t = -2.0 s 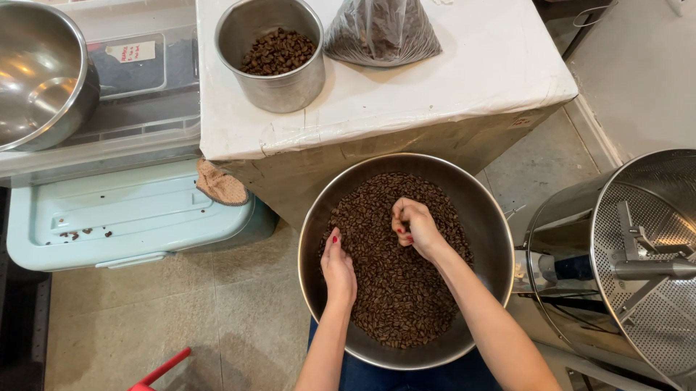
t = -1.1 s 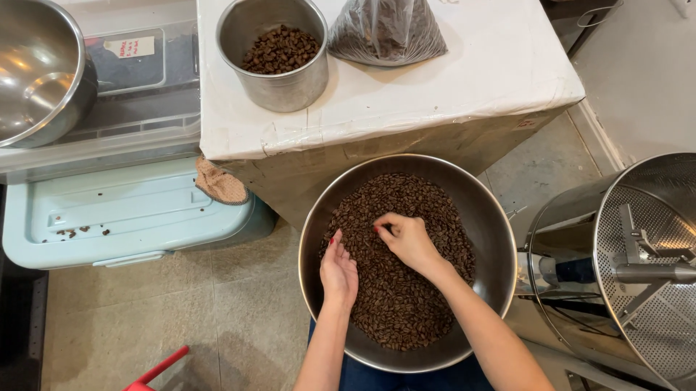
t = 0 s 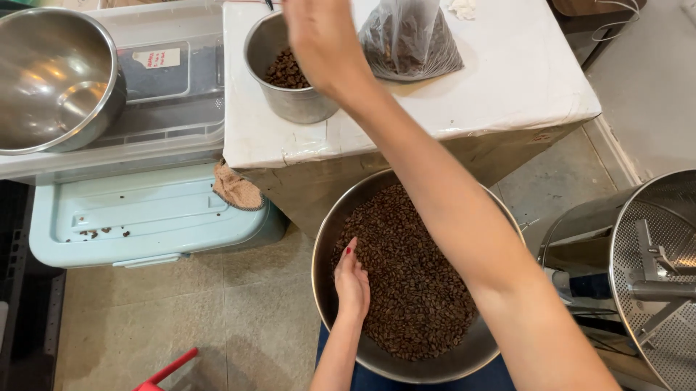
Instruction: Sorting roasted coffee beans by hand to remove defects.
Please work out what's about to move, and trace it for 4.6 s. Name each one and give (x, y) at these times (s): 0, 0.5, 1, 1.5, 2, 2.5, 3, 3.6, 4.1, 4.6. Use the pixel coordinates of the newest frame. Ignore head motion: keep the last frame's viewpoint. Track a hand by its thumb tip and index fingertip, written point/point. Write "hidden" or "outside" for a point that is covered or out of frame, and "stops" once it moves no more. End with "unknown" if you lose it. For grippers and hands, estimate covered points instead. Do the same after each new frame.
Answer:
left hand: (350, 253)/(354, 239) (358, 255)/(342, 239) (364, 247)/(364, 252) (357, 258)/(367, 256) (356, 260)/(366, 257) (354, 262)/(365, 259) (355, 260)/(367, 256) stops
right hand: (296, 16)/(299, 41) (409, 183)/(404, 186) (382, 261)/(387, 239) (431, 299)/(415, 283) (401, 246)/(394, 240) (404, 241)/(396, 239) (392, 237)/(386, 231) (392, 236)/(384, 232) (370, 247)/(363, 241) (386, 238)/(379, 244)

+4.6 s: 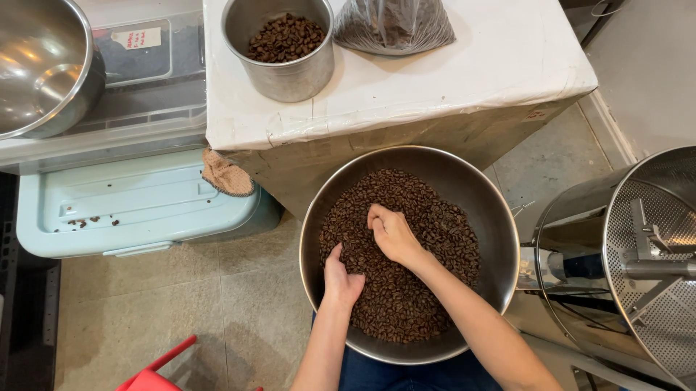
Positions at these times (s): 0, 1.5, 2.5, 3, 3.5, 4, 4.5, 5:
right hand: (376, 218)/(369, 224) (349, 226)/(347, 221) (370, 216)/(363, 228) (344, 221)/(341, 220) (409, 204)/(397, 212) (389, 229)/(380, 217) (384, 219)/(378, 215) (381, 207)/(376, 207)

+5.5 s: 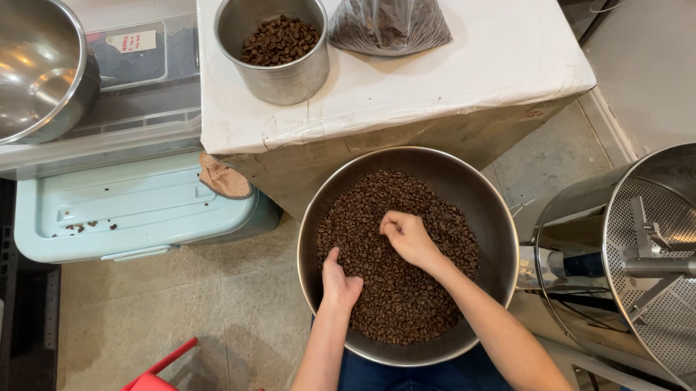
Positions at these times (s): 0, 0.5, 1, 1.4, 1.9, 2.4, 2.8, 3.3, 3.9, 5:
right hand: (389, 226)/(379, 234) (373, 249)/(365, 247) (356, 250)/(344, 246) (353, 250)/(347, 249) (412, 234)/(403, 244) (406, 228)/(399, 224) (405, 216)/(400, 221) (394, 249)/(386, 247) (395, 239)/(384, 242) (371, 239)/(363, 234)

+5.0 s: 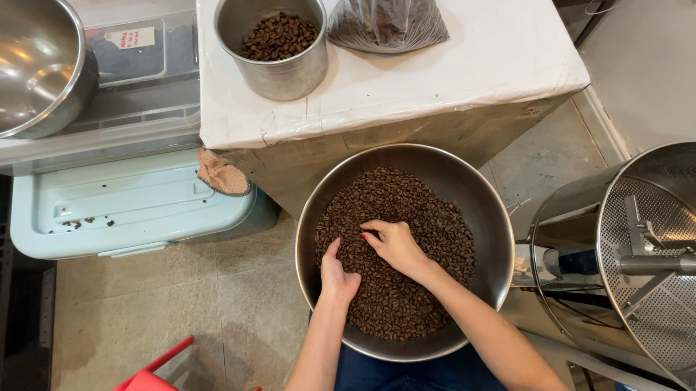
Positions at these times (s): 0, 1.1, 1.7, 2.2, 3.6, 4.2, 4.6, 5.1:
right hand: (369, 236)/(361, 231) (371, 229)/(364, 224) (387, 223)/(377, 233) (370, 239)/(364, 238) (388, 235)/(378, 231) (375, 245)/(365, 241) (391, 234)/(384, 234) (387, 248)/(379, 247)

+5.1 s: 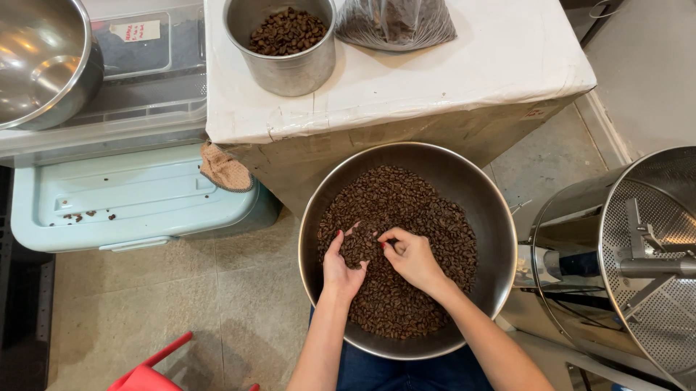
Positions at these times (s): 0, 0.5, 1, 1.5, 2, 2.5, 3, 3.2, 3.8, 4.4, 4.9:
left hand: (343, 229)/(358, 222) (342, 228)/(359, 220) (343, 229)/(362, 220) (343, 230)/(364, 219) (335, 237)/(352, 224) (345, 271)/(333, 267) (335, 220)/(332, 236) (334, 219)/(333, 237) (334, 233)/(346, 238) stops
right hand: (389, 247)/(381, 245) (387, 251)/(377, 249) (367, 249)/(356, 245) (370, 243)/(366, 246) (425, 235)/(414, 246) (412, 253)/(403, 257) (394, 250)/(385, 245) (386, 246)/(379, 242) (393, 240)/(389, 244) (381, 244)/(372, 241) (390, 236)/(383, 241)

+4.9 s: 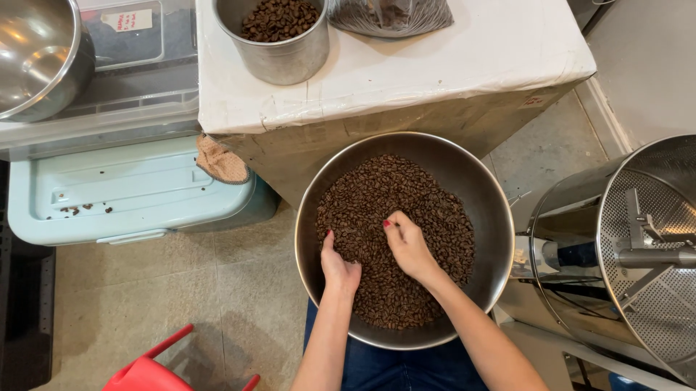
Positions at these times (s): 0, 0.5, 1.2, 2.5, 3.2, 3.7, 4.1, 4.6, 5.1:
left hand: (332, 226)/(344, 226) (331, 226)/(345, 226) (331, 226)/(345, 226) (325, 233)/(335, 233) (326, 236)/(335, 230) (347, 231)/(351, 231) (360, 240)/(361, 226) (361, 242)/(335, 231) (359, 213)/(371, 216)
right hand: (388, 228)/(381, 234) (368, 239)/(358, 234) (363, 224)/(353, 226) (335, 222)/(331, 234) (327, 231)/(326, 228) (297, 62)/(302, 98) unknown

